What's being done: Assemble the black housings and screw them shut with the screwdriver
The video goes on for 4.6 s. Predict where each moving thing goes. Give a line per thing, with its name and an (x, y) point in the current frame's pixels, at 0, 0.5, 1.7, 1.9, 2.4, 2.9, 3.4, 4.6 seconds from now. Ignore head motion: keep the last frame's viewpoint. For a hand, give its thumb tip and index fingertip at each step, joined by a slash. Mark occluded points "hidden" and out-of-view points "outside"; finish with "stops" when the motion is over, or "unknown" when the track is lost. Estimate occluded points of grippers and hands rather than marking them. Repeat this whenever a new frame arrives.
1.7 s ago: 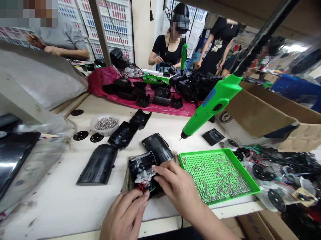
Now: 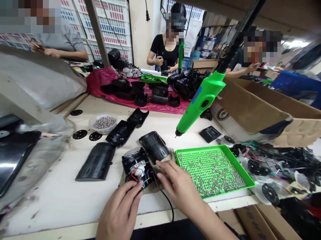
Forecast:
left hand: (138, 194)/(141, 182) (136, 195)/(139, 182) (141, 194)/(144, 183) (140, 194)/(143, 183) (137, 193)/(143, 184) (129, 195)/(132, 187) (135, 189)/(139, 177) (133, 186)/(140, 175)
right hand: (160, 174)/(154, 162) (162, 173)/(155, 164) (155, 177)/(154, 181) (153, 178)/(152, 180) (161, 188)/(152, 182) (160, 186)/(154, 175) (158, 179)/(152, 175) (144, 168)/(142, 164)

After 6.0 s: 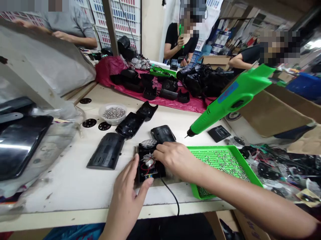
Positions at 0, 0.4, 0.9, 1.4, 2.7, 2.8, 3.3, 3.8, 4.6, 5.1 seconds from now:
black housing with wired electronics: (149, 162) (150, 162) (150, 162) (150, 163) (151, 162) (152, 164) (148, 172) (139, 164) (141, 168) (139, 180)
black housing cover with bracket: (163, 136) (163, 136) (163, 136) (163, 136) (163, 136) (163, 136) (163, 136) (165, 138) (165, 139) (143, 167)
left hand: (148, 176)/(138, 155) (148, 177)/(135, 155) (155, 175)/(137, 151) (154, 174)/(138, 150) (155, 172)/(138, 147) (154, 173)/(139, 148) (119, 171)/(139, 154) (121, 163)/(128, 151) (123, 164)/(131, 152) (115, 167)/(140, 153)
right hand: (158, 157)/(158, 160) (169, 158)/(168, 160) (156, 158)/(160, 155) (159, 159)/(161, 162) (174, 160)/(172, 165) (169, 163)/(168, 168) (164, 168)/(161, 169) (164, 151)/(172, 131) (169, 158)/(177, 131) (150, 190)/(152, 160)

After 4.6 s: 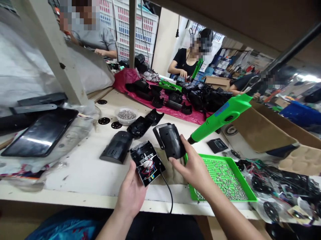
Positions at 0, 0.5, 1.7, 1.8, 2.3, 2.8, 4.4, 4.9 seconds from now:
black housing with wired electronics: (147, 164) (145, 174) (150, 173) (150, 173) (152, 171) (148, 167) hidden (158, 180)
black housing cover with bracket: (170, 141) (153, 162) (153, 164) (153, 164) (151, 163) (142, 160) hidden (152, 175)
green electric screwdriver: (221, 119) (221, 119) (221, 119) (221, 119) (221, 119) (221, 119) hidden (245, 136)
left hand: (133, 158)/(140, 149) (126, 159)/(147, 152) (160, 160)/(151, 154) (161, 161)/(151, 153) (163, 160)/(154, 154) (148, 155)/(150, 149) unknown
right hand: (173, 158)/(182, 136) (156, 182)/(162, 154) (160, 185)/(166, 154) (160, 186)/(166, 155) (158, 185)/(167, 155) (165, 180)/(171, 175) unknown

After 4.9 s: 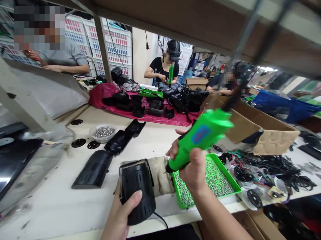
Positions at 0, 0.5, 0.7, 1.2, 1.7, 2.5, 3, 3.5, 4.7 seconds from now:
black housing with wired electronics: (138, 199) (142, 201) (140, 196) (141, 198) (142, 199) (143, 202) (152, 205) (137, 193) (137, 197)
black housing cover with bracket: (137, 191) (143, 194) (140, 189) (141, 190) (142, 192) (143, 194) (152, 197) (137, 185) (137, 188)
green electric screwdriver: (199, 140) (200, 151) (212, 149) (205, 148) (224, 181) (199, 175) (223, 198) (218, 182) (225, 195)
left hand: (142, 186)/(134, 173) (147, 187)/(137, 173) (144, 183)/(136, 172) (147, 184)/(138, 175) (150, 188)/(141, 174) (149, 188)/(144, 174) (159, 194)/(150, 179) (139, 179)/(133, 171) (140, 185)/(133, 172)
right hand: (199, 151)/(181, 136) (200, 163)/(175, 145) (220, 160)/(185, 139) (203, 161)/(174, 146) unknown

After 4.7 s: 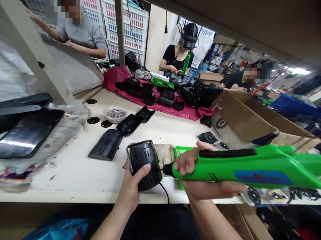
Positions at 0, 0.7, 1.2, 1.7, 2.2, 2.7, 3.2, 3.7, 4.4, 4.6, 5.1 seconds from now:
black housing with wired electronics: (144, 173) (145, 172) (143, 172) (147, 173) (141, 171) (124, 168) (126, 167) (131, 168) (140, 173) (139, 175) (136, 168)
black housing cover with bracket: (144, 165) (145, 164) (144, 165) (147, 165) (141, 164) (112, 165) (115, 163) (119, 166) (128, 172) (127, 174) (127, 167)
green electric screwdriver: (241, 168) (231, 203) (226, 203) (246, 174) (246, 163) (233, 143) (228, 135) (225, 130) (227, 130) (223, 132) (205, 127)
left hand: (148, 162)/(141, 152) (150, 163)/(141, 152) (148, 161)/(143, 153) (150, 160)/(142, 151) (145, 161)/(141, 155) (106, 164)/(133, 149) (110, 163)/(135, 149) (110, 165)/(137, 148) (112, 170)/(137, 154) (110, 172)/(135, 156) (110, 163)/(130, 151)
right hand: (257, 194)/(201, 147) (197, 183)/(184, 182) (226, 186)/(203, 175) (251, 193)/(199, 156) (254, 189)/(194, 148) (243, 158)/(204, 133) (247, 152)/(197, 127) (240, 136)/(201, 122) (244, 136)/(200, 126) (244, 135)/(200, 128) (203, 132)/(190, 123)

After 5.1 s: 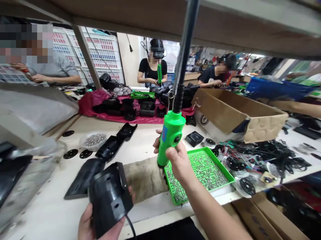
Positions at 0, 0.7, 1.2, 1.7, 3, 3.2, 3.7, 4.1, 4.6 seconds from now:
black housing with wired electronics: (119, 197) (123, 197) (122, 199) (122, 197) (130, 199) (132, 199) (134, 200) (136, 198) (136, 196)
black housing cover with bracket: (107, 200) (121, 190) (121, 192) (121, 190) (130, 192) (131, 192) (134, 193) (135, 190) (136, 189)
green electric screwdriver: (170, 139) (197, 169) (190, 167) (201, 172) (215, 158) (195, 151) (203, 161) (200, 186) (161, 143)
left hand: (85, 202)/(108, 180) (120, 185)/(120, 177) (123, 184)/(118, 176) (120, 186)/(116, 177) (132, 190)/(124, 177) (136, 190)/(124, 177) (136, 190)/(127, 176) (140, 187)/(131, 174) (140, 183)/(134, 174)
right hand: (165, 146)/(158, 137) (184, 197)/(169, 155) (161, 186)/(155, 165) (188, 198)/(171, 157) (188, 179)/(174, 146) (168, 164)/(160, 146) (175, 178)/(165, 154) (209, 207)/(173, 157) (136, 165)/(133, 149)

